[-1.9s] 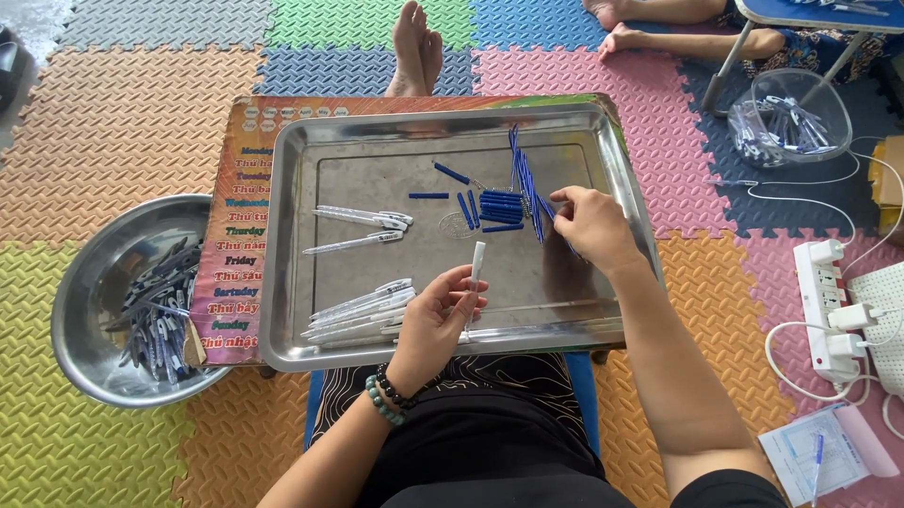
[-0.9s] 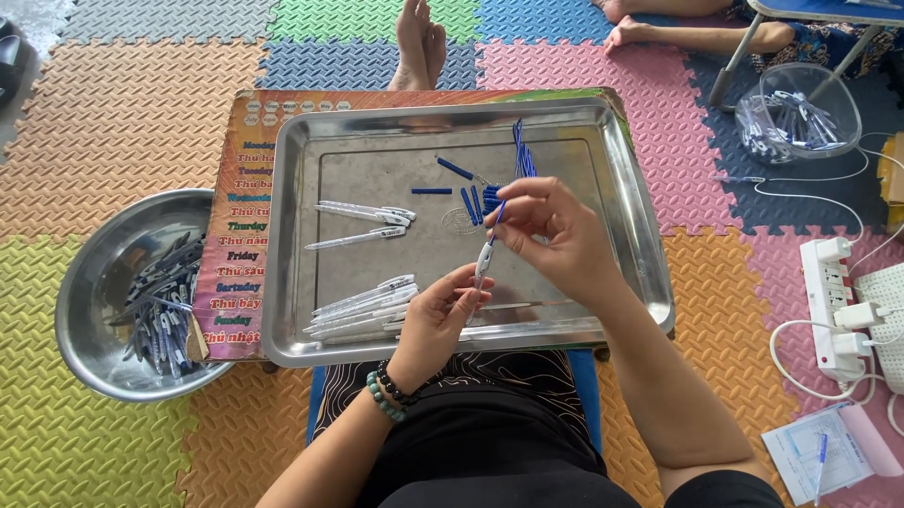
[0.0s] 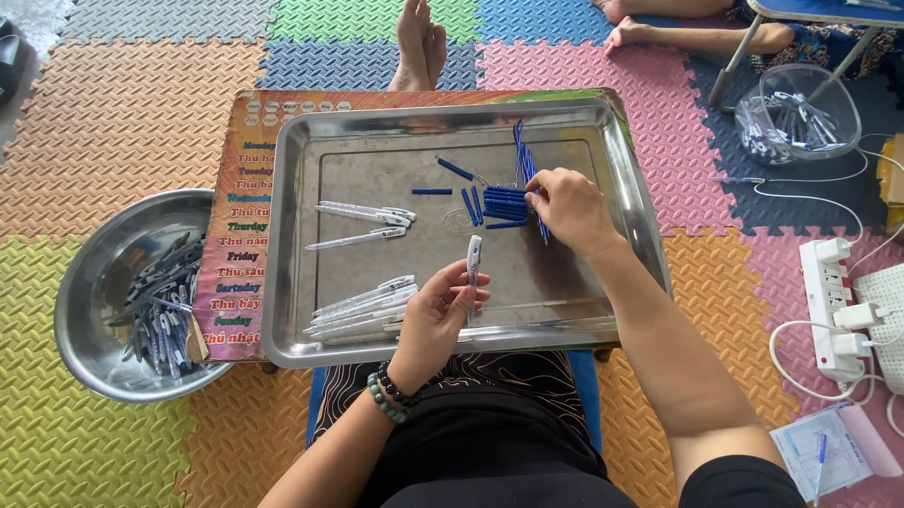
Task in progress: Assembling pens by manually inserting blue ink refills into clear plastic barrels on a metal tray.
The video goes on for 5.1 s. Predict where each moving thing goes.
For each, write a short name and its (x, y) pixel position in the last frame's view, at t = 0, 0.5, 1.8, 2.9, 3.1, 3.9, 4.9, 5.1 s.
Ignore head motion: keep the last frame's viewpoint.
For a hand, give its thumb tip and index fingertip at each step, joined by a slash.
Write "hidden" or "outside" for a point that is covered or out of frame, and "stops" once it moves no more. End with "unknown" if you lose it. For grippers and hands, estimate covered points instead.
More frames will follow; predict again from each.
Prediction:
clear pen barrel with white clip: (472, 277) (470, 275) (484, 281) (482, 283) (482, 283) (483, 287) (442, 272) (341, 252)
short blue pen plunger: (504, 224) (503, 222) (507, 244) (496, 241) (497, 243) (498, 246) (447, 212) (318, 191)
left hand: (472, 291)/(475, 259) (470, 290)/(473, 258) (480, 297)/(486, 263) (477, 298)/(484, 264) (479, 300)/(485, 266) (479, 301)/(485, 265) (434, 279)/(428, 239) (341, 268)/(336, 234)
right hand: (533, 197)/(531, 192) (506, 227)/(509, 219) (515, 237)/(509, 234) (500, 235)/(496, 225) (505, 233)/(496, 228) (505, 243)/(500, 243) (495, 222)/(499, 217) (506, 186)/(508, 186)

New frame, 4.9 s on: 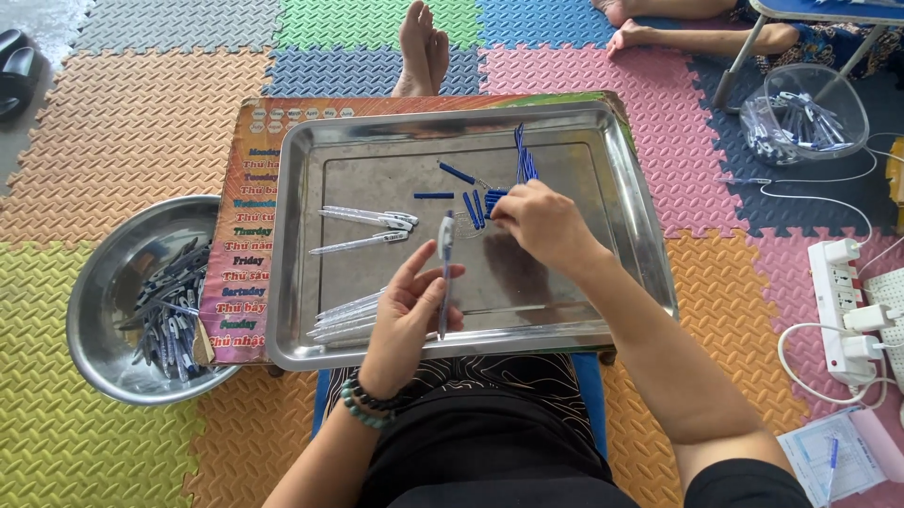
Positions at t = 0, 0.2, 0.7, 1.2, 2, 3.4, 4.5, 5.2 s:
clear pen barrel with white clip: (445, 274) (345, 255) (369, 240) (357, 245) hidden hidden hidden hidden
short blue pen plunger: (449, 214) (322, 196) (324, 194) (321, 196) hidden hidden hidden hidden
clear pen barrel with white clip: (362, 243) (362, 243) (362, 243) (362, 243) (362, 243) (506, 282) (510, 288) (510, 278)
left hand: (437, 281)/(431, 241) (346, 270)/(340, 237) (375, 254)/(365, 224) (360, 259)/(354, 223) (301, 233)/(311, 212) (500, 303)/(496, 281) (498, 307)/(490, 281) (499, 300)/(497, 261)
right hand: (498, 224)/(502, 219) (509, 189)/(511, 188) (482, 194)/(487, 191) (510, 245)/(502, 236) (511, 230)/(504, 223) (518, 256)/(514, 250) (579, 227)/(573, 193) (565, 210)/(572, 204)

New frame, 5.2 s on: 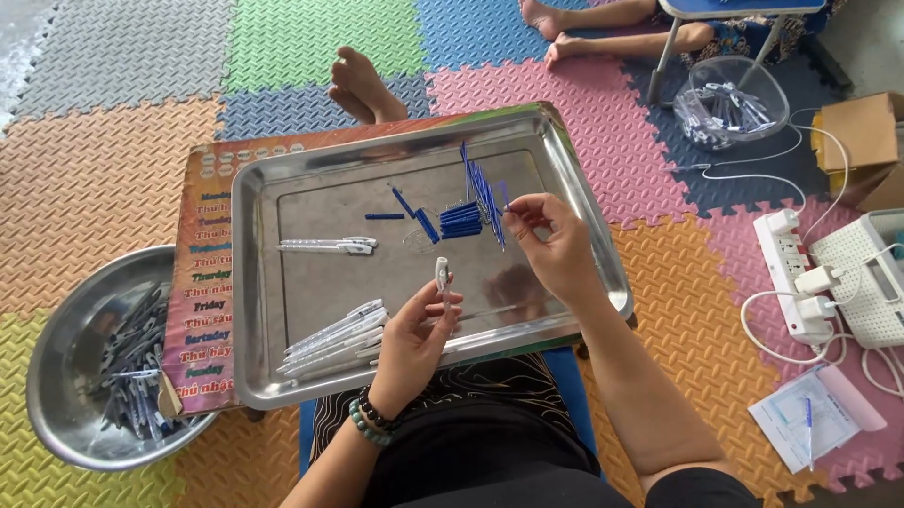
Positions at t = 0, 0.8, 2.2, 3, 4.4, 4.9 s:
blue ink refill: (506, 205) (516, 200) (498, 217) (484, 237) (480, 232) (484, 215)
left hand: (453, 315)/(448, 276) (450, 312)/(443, 274) (437, 310)/(428, 274) (451, 318)/(448, 286) (454, 317)/(457, 287) (451, 323)/(447, 273)
right hand: (504, 220)/(510, 213) (509, 199)/(507, 172) (498, 221)/(498, 218) (477, 245)/(483, 231) (496, 195)/(482, 176) (499, 175)/(488, 158)

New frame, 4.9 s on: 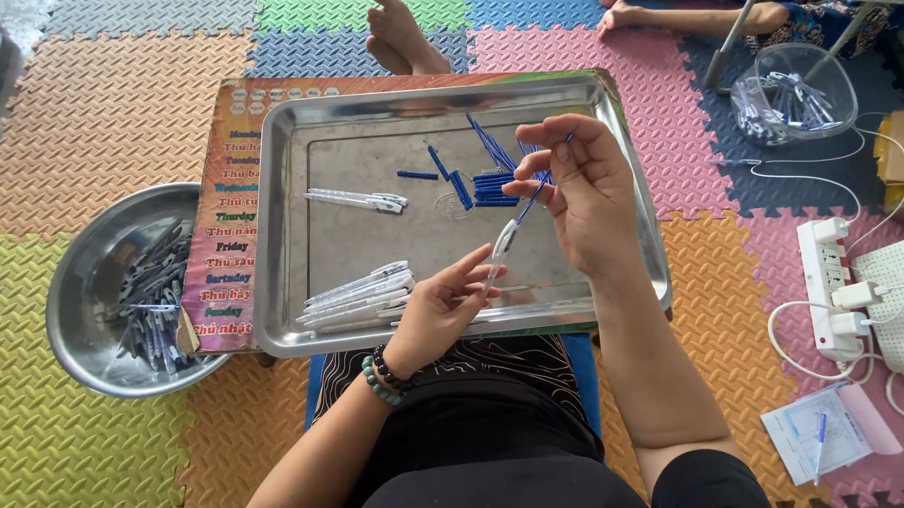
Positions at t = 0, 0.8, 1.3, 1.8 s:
clear pen barrel with white clip: (496, 258) (497, 254) (470, 225) (468, 229)
blue ink refill: (542, 183) (582, 196) (596, 218) (587, 231)
left hand: (485, 295)/(488, 242) (477, 276)/(466, 235) (460, 211)/(452, 186) (454, 214)/(456, 185)
right hand: (565, 142)/(556, 122) (617, 162)/(612, 146) (639, 199)/(638, 185) (603, 194)/(592, 185)

